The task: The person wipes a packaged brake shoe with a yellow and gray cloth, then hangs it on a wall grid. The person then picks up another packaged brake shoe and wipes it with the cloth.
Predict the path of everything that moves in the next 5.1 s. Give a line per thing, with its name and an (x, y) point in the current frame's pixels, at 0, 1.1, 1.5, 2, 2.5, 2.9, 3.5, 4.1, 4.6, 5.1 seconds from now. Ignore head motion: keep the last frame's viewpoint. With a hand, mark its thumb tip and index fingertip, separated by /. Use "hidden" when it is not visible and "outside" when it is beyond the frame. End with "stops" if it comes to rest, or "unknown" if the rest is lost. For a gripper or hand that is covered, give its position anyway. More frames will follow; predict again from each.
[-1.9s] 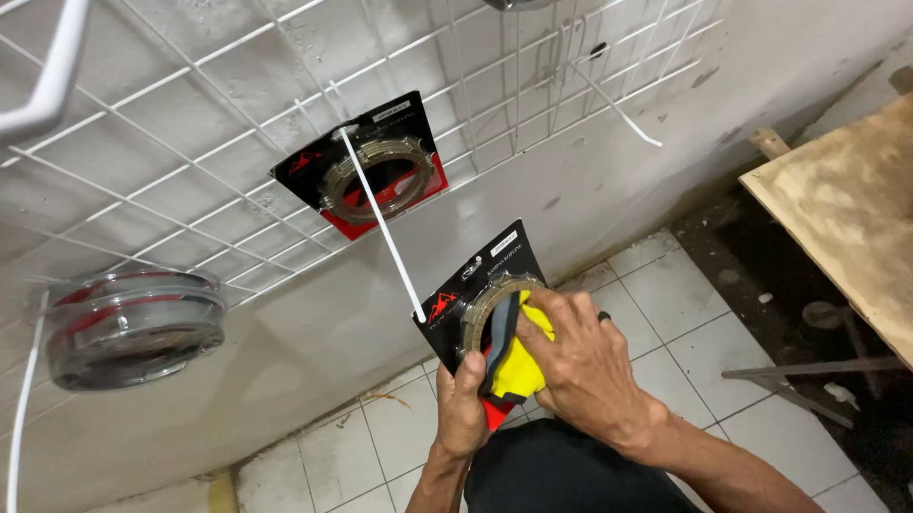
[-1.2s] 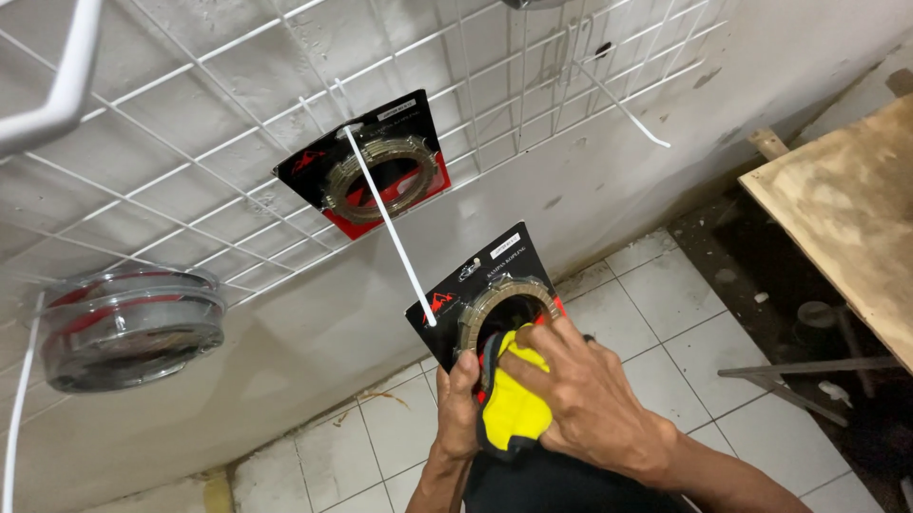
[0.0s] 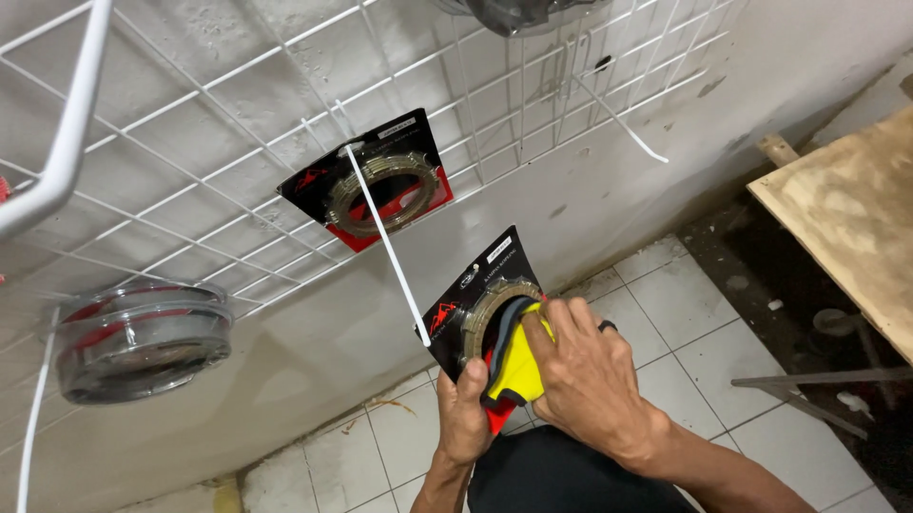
yellow and gray cloth: (515, 358) (510, 375) (517, 364) (506, 395) (508, 395) (511, 373) stops
left hand: (481, 362)/(499, 325) (476, 357)/(502, 368) (474, 359)/(498, 322) (474, 361)/(503, 360) (477, 364)/(501, 341) (475, 370)/(503, 362) (471, 367)/(500, 342) (474, 363)/(497, 335) (476, 366)/(500, 382) (481, 367)/(507, 346)
right hand: (547, 364)/(535, 310) (503, 382)/(507, 340) (539, 355)/(522, 327) (505, 400)/(497, 360) (509, 401)/(504, 384) (525, 370)/(514, 332) (514, 367)/(515, 337) (542, 363)/(524, 328) (539, 374)/(520, 333) (518, 371)/(515, 332)

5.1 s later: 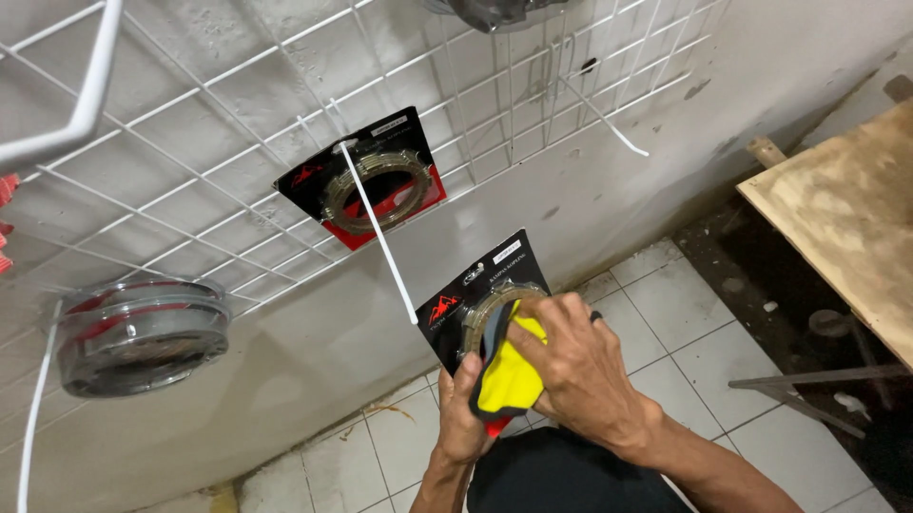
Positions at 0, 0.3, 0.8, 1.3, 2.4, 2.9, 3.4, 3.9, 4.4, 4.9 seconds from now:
red and black carded pack with ring-shaped friction plates: (494, 322) (483, 323) (533, 354) (568, 358) (532, 336) (529, 330) (534, 326) (546, 331) stops
yellow and gray cloth: (509, 362) (570, 387) (651, 355) (654, 353) (624, 351) (621, 353) (626, 343) (642, 314) (629, 328) (626, 307)
left hand: (476, 358)/(501, 339) (452, 351)/(484, 314) (528, 385)/(507, 337) (499, 381)/(523, 332) (543, 377)/(508, 349) (541, 375)/(503, 349) (544, 369)/(513, 344) (549, 372)/(532, 349) (542, 371)/(524, 346) (549, 375)/(527, 342)
right hand: (513, 364)/(510, 325) (558, 395)/(540, 360) (614, 369)/(602, 348) (636, 373)/(621, 342) (603, 370)/(594, 355) (589, 369)/(588, 351) (594, 356)/(599, 349) (620, 317)/(621, 308) (614, 336)/(611, 330) (600, 320)/(603, 308)

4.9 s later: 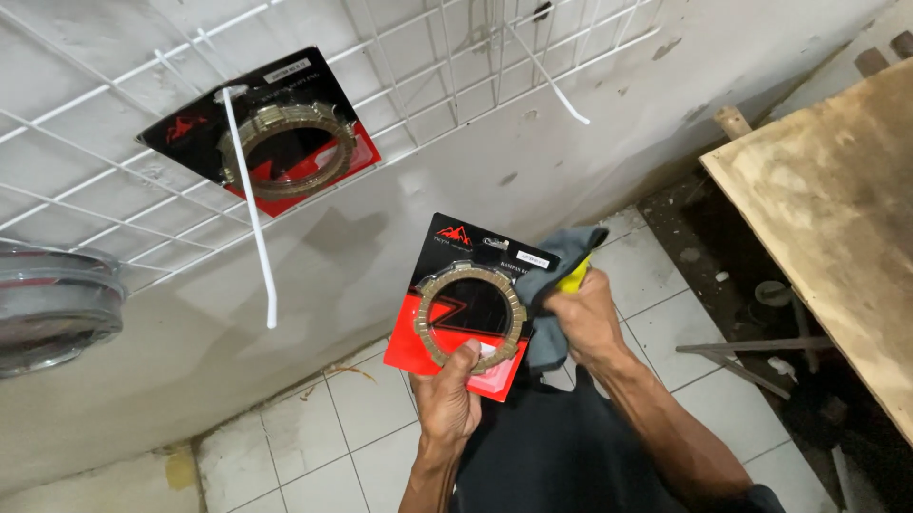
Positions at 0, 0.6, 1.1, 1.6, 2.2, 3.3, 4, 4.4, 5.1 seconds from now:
red and black carded pack with ring-shaped friction plates: (471, 306) (476, 311) (474, 312) (476, 314) (475, 313) (464, 320) (478, 337) (478, 332) (487, 340)
yellow and gray cloth: (555, 281) (557, 284) (564, 271) (563, 266) (555, 286) (571, 285) (578, 281) (558, 286) (553, 290)
left hand: (472, 350)/(452, 316) (476, 356)/(457, 320) (476, 356)/(456, 323) (480, 360)/(459, 329) (476, 357)/(459, 326) (468, 366)/(448, 337) (471, 379)/(458, 340) (469, 375)/(459, 336) (478, 378)/(472, 345)
right hand: (528, 293)/(532, 282) (533, 295)/(535, 283) (545, 278)/(544, 280) (547, 267)/(543, 270) (535, 295)/(534, 286) (552, 291)/(546, 272) (562, 302)/(557, 290) (538, 314)/(533, 301) (522, 306)/(538, 312)

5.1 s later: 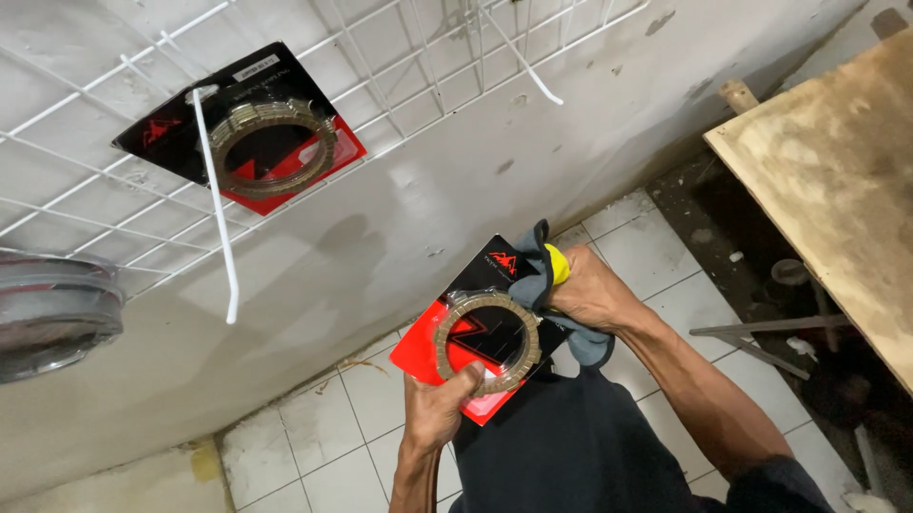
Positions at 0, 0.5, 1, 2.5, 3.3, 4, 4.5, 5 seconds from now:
red and black carded pack with ring-shaped friction plates: (485, 332) (459, 309) (465, 314) (495, 372) (466, 343) (504, 371) (492, 374) (497, 368)
yellow and gray cloth: (549, 279) (551, 294) (560, 281) (510, 284) (540, 278) (524, 269) (517, 302) (514, 279)
left hand: (476, 370)/(469, 337) (457, 352)/(441, 326) (467, 355)/(452, 335) (473, 400)/(480, 368) (455, 382)/(451, 362) (475, 403)/(485, 358) (467, 402)/(465, 399) (471, 394)/(475, 378)
right hand: (518, 297)/(536, 302) (537, 317)/(539, 311) (551, 294)/(550, 290) (513, 324)/(506, 308) (534, 298)/(557, 305) (533, 304)/(526, 292) (540, 333)/(529, 313) (523, 312)/(523, 299)

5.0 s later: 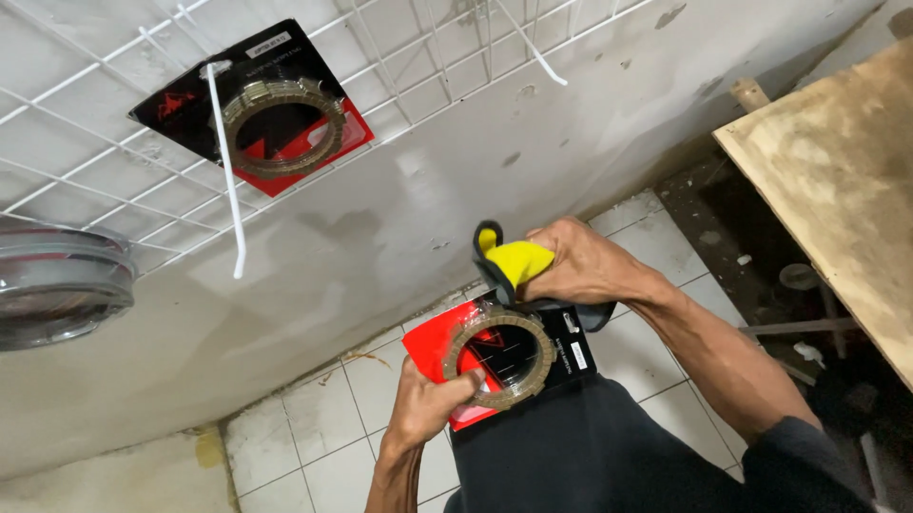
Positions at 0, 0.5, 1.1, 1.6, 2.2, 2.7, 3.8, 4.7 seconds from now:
red and black carded pack with ring-shaped friction plates: (499, 355) (498, 334) (493, 337) (473, 326) (465, 311) (485, 341) (506, 350) (512, 368)
yellow and gray cloth: (518, 266) (539, 248) (540, 242) (538, 254) (541, 264) (578, 219) (519, 278) (501, 318)
left hand: (473, 379)/(477, 364) (474, 368)/(476, 344) (473, 366)/(477, 343) (449, 361)/(453, 337) (450, 348)/(449, 321) (455, 372)/(470, 339) (471, 370)/(471, 369) (477, 395)/(470, 392)
right hand: (526, 299)/(526, 286) (533, 274)/(555, 277) (539, 274)/(543, 263) (536, 281)/(546, 279) (535, 290)/(536, 281) (583, 232)/(574, 232) (540, 309)/(540, 303) (531, 326)/(554, 312)

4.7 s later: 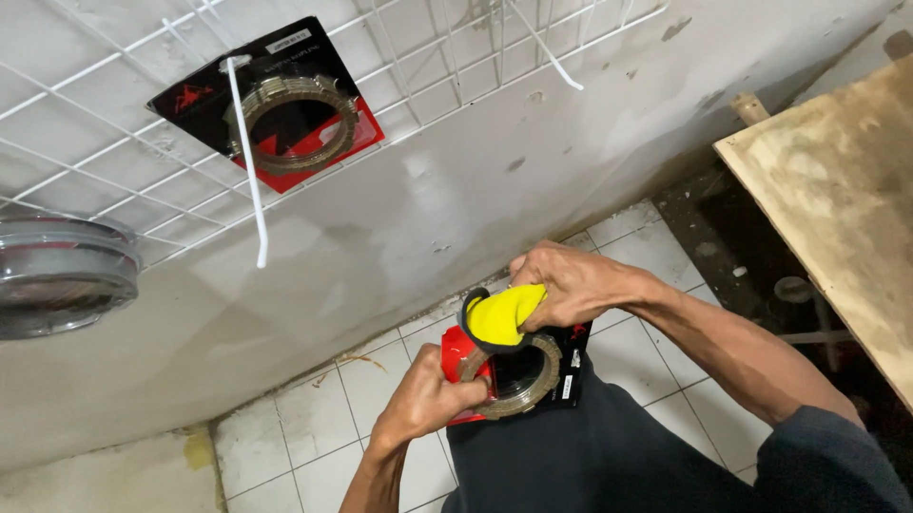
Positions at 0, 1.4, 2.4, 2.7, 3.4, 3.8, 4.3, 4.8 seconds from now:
red and black carded pack with ring-shaped friction plates: (514, 366) (457, 316) (466, 303) (456, 295) (459, 305) (457, 301) (466, 297) (467, 291)
yellow and gray cloth: (504, 316) (530, 275) (556, 280) (541, 295) (542, 293) (555, 289) (557, 286) (554, 296)
left hand: (478, 392)/(471, 390) (437, 346)/(433, 339) (464, 343)/(461, 324) (458, 336)/(443, 310) (455, 345)/(445, 329) (456, 342)/(446, 323) (462, 335)/(450, 314) (464, 330)/(453, 315)
right hand: (533, 325)/(556, 311) (524, 305)/(533, 313) (542, 284)/(543, 283) (527, 301)/(529, 313) (525, 303)/(521, 296) (533, 293)/(534, 295) (536, 294)/(534, 301) (539, 299)/(533, 304)

